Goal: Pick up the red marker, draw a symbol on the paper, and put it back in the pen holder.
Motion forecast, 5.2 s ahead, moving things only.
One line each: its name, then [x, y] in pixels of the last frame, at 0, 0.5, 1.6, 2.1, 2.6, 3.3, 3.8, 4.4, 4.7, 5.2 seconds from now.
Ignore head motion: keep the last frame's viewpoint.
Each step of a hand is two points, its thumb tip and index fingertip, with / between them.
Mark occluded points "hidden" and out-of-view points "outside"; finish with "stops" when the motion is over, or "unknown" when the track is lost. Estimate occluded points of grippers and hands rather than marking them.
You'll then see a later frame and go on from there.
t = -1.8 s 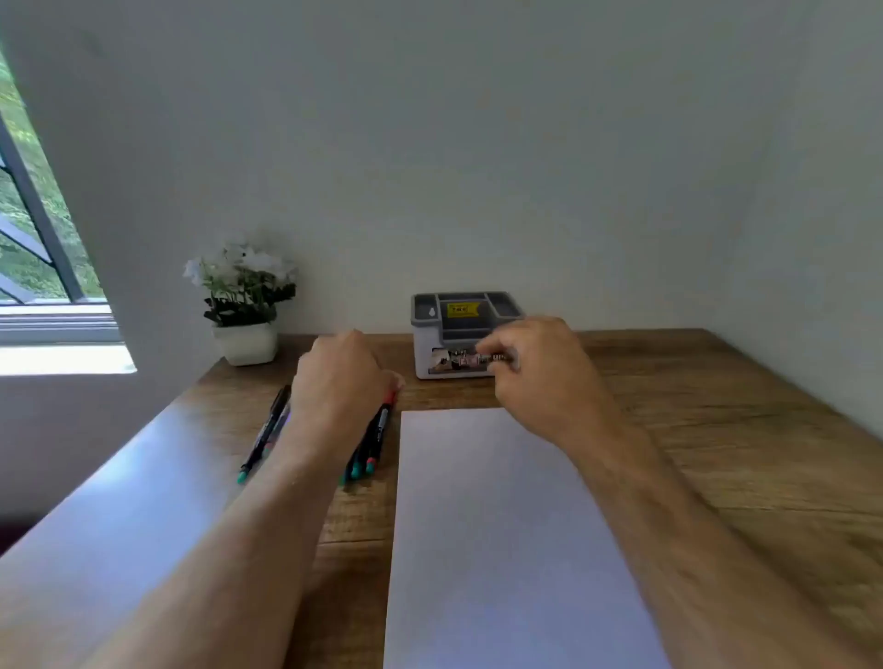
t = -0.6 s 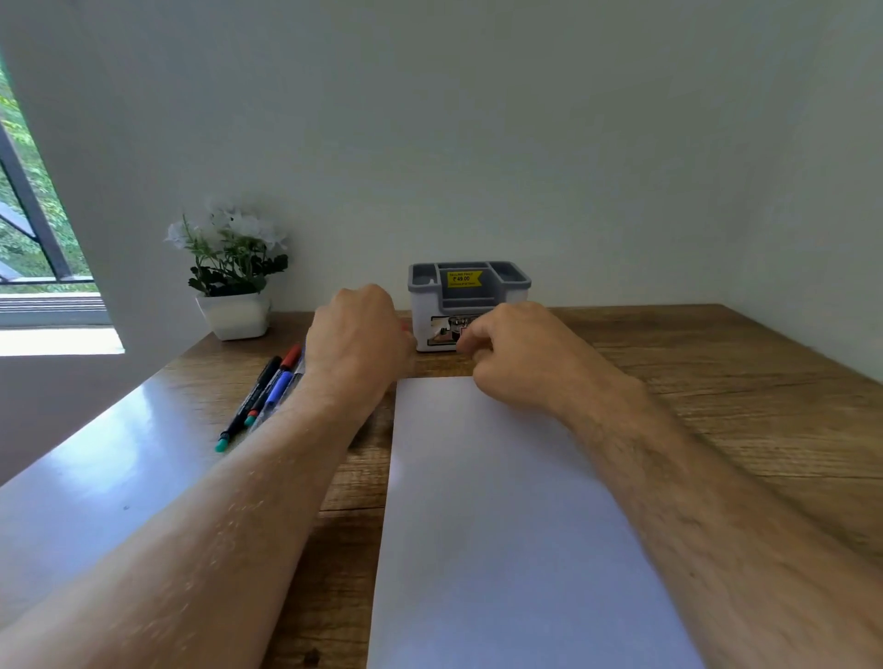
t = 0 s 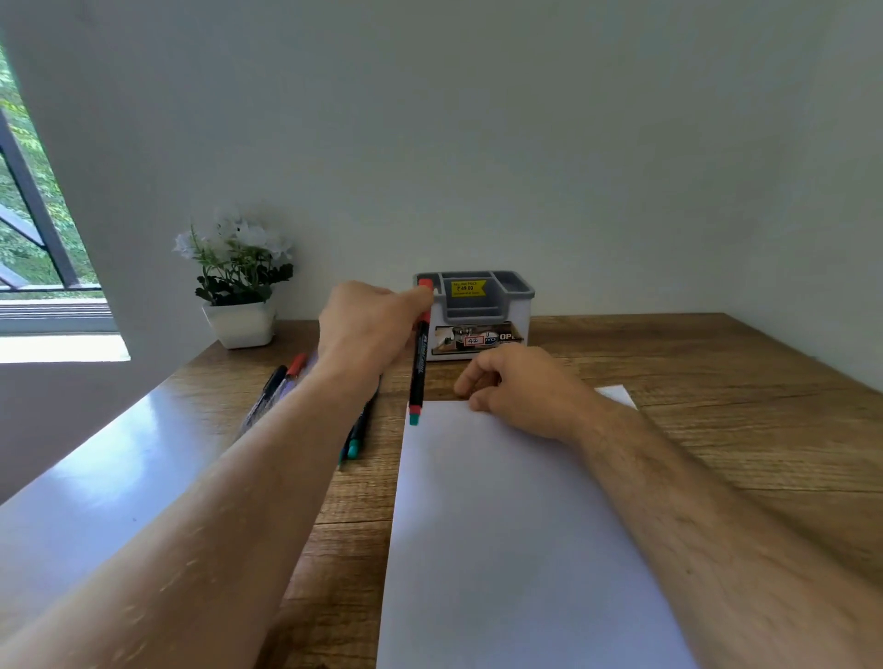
red marker with black barrel: [418, 359] [458, 393] [459, 352] [465, 327] [511, 378] [511, 352] [469, 356] stops
red marker cap: [425, 295] [435, 360] [448, 345] [401, 321] hidden hidden hidden hidden hidden hidden
white sheet of paper: [524, 513] [524, 513] [524, 513] [524, 513] [534, 525] [552, 526] stops
left hand: [432, 290]/[420, 324] [442, 344]/[439, 343] [446, 325]/[444, 337] [386, 311]/[399, 298] [455, 422]/[462, 400] [424, 406]/[439, 396] [415, 404]/[431, 387] [411, 397]/[425, 383] [416, 403]/[425, 383] [414, 405]/[424, 384]
right hand: [469, 399]/[455, 393] [476, 346]/[457, 363] [453, 347]/[449, 365] [470, 321]/[472, 369] [499, 332]/[468, 325] [451, 368]/[444, 376] [413, 388]/[439, 399] [406, 387]/[432, 398] [408, 390]/[432, 399] [414, 388]/[438, 397]

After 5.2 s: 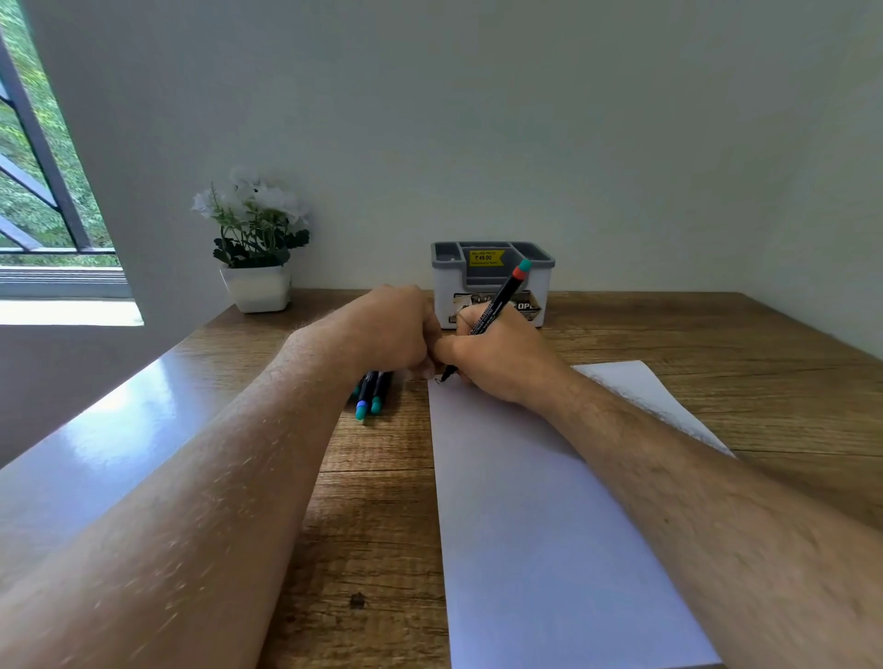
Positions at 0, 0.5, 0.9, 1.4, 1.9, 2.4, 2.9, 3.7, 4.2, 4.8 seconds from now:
red marker with black barrel: [488, 317] [486, 319] [491, 316] [545, 298] [530, 296] [511, 287] [492, 291] [479, 284] [444, 210] [445, 233]
red marker cap: hidden hidden hidden [429, 285] [432, 276] [442, 280] [440, 282] [422, 264] [404, 175] [440, 210]
left hand: [434, 368]/[443, 349] [435, 366]/[442, 348] [434, 365]/[443, 353] [432, 269]/[448, 240] [426, 259]/[431, 263] [438, 270]/[442, 271] [425, 270]/[415, 268] [447, 273]/[407, 249] [422, 198]/[390, 154] [444, 228]/[441, 178]
right hand: [435, 350]/[460, 358] [434, 354]/[458, 361] [440, 347]/[465, 356] [497, 300]/[496, 297] [523, 289]/[493, 286] [510, 284]/[491, 282] [500, 292]/[488, 289] [499, 270]/[473, 306] [528, 246]/[470, 309] [517, 251]/[465, 311]

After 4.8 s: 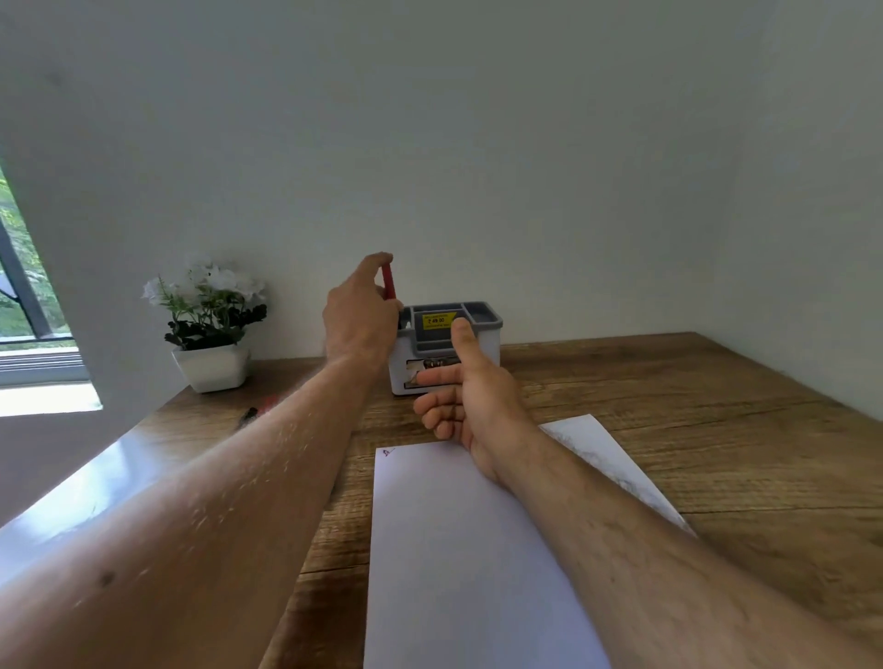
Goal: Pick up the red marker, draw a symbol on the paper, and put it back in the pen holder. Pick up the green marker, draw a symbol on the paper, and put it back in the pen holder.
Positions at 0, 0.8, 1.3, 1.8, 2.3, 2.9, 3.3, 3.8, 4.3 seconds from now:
green marker with black barrel: [304, 486] [304, 486] [304, 486] hidden hidden [418, 391] [416, 385] [400, 366] [388, 350]
green marker cap: hidden hidden hidden hidden hidden [387, 321] [388, 334] [403, 346] [397, 332]
left hand: [393, 297]/[387, 250] [414, 299]/[370, 277] [356, 396]/[338, 383] [358, 412]/[338, 386] [375, 384]/[353, 382] [398, 331]/[395, 310] [386, 357]/[384, 317] [398, 325]/[395, 323] [388, 308]/[386, 310]
right hand: [455, 320]/[413, 380] [461, 318]/[409, 381] [473, 313]/[426, 373] [451, 329]/[413, 392] [435, 338]/[409, 394] [434, 333]/[406, 387] [417, 349]/[400, 382] [418, 353]/[402, 394] [408, 335]/[417, 398]

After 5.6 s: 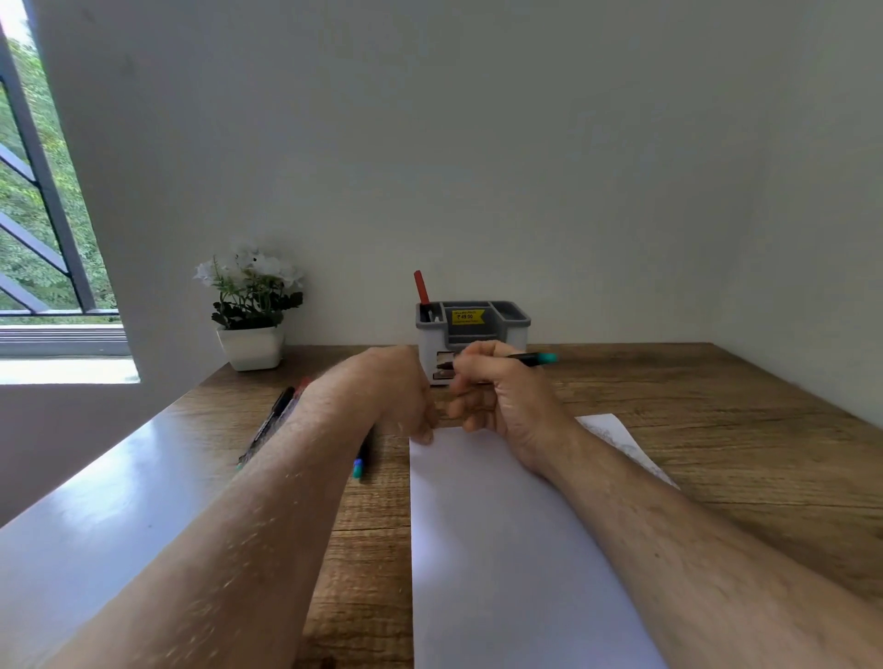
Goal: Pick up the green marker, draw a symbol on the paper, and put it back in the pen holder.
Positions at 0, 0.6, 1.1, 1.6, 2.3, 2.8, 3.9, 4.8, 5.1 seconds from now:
green marker with black barrel: [505, 360] [489, 375] [474, 376] [480, 374] [476, 377] [514, 359] [498, 355] [473, 347] [473, 345]
green marker cap: hidden hidden hidden hidden hidden hidden [409, 354] [433, 347] [434, 346]
left hand: [428, 438]/[426, 414] [421, 439]/[428, 416] [423, 440]/[424, 416] [420, 442]/[415, 411] [430, 434]/[431, 407] [431, 384]/[438, 383] [411, 354]/[408, 332] [424, 335]/[419, 342] [422, 339]/[406, 335]
right hand: [460, 356]/[453, 363] [435, 402]/[444, 412] [427, 397]/[448, 411] [432, 395]/[454, 409] [421, 396]/[451, 415] [462, 368]/[470, 382] [481, 346]/[471, 349] [476, 346]/[468, 343] [478, 341]/[472, 350]

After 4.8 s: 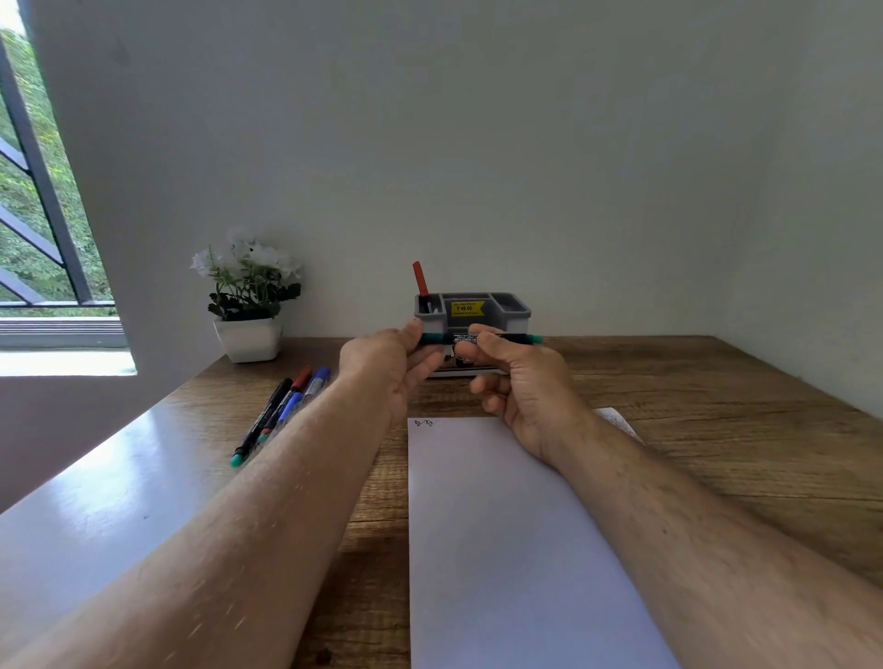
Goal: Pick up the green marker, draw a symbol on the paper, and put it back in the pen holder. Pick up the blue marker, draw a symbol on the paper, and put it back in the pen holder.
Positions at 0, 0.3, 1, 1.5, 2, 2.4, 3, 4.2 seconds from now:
green marker with black barrel: [472, 338] [472, 337] [465, 329] [500, 250] [502, 282] [504, 302] stops
green marker cap: [432, 338] [433, 337] [410, 313] [482, 214] [500, 267] [502, 288] stops
left hand: [422, 326]/[418, 333] [421, 330]/[405, 326] [440, 314]/[400, 300] [494, 231]/[475, 198] [510, 285]/[503, 245] [549, 299]/[491, 293] [468, 277]/[452, 294] [391, 371]/[381, 360]
right hand: [475, 337]/[467, 333] [477, 332]/[470, 341] [464, 348]/[453, 360] [454, 369]/[449, 383] [466, 368]/[467, 381] [456, 370]/[449, 385] [446, 366]/[439, 380] [440, 367]/[433, 374]

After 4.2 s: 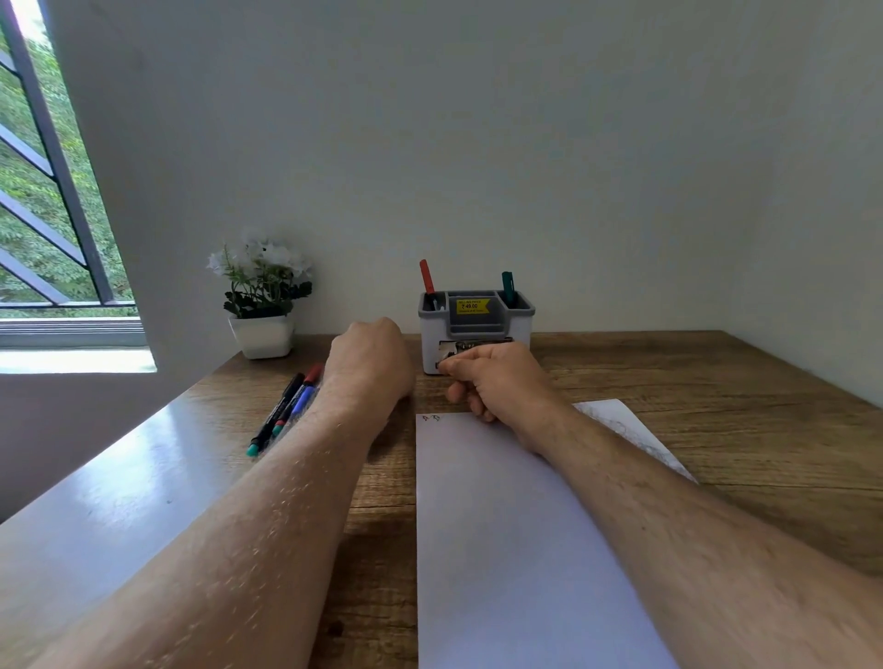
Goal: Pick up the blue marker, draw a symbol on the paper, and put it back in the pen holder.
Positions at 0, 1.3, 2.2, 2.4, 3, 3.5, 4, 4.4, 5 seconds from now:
blue marker with black barrel: hidden [455, 346] [476, 361] [480, 368] [523, 351] [502, 355] stops
blue marker cap: hidden [445, 335] [422, 289] [404, 342] hidden hidden hidden hidden hidden
left hand: [400, 365]/[390, 355] [450, 308]/[442, 323] [420, 295]/[413, 289] [404, 331]/[423, 318] [444, 430]/[445, 409] [435, 424]/[438, 410] stops
right hand: [447, 361]/[440, 368] [452, 331]/[443, 369] [474, 328]/[445, 343] [469, 337]/[450, 329] [470, 342]/[464, 367] [450, 384]/[465, 394] stops

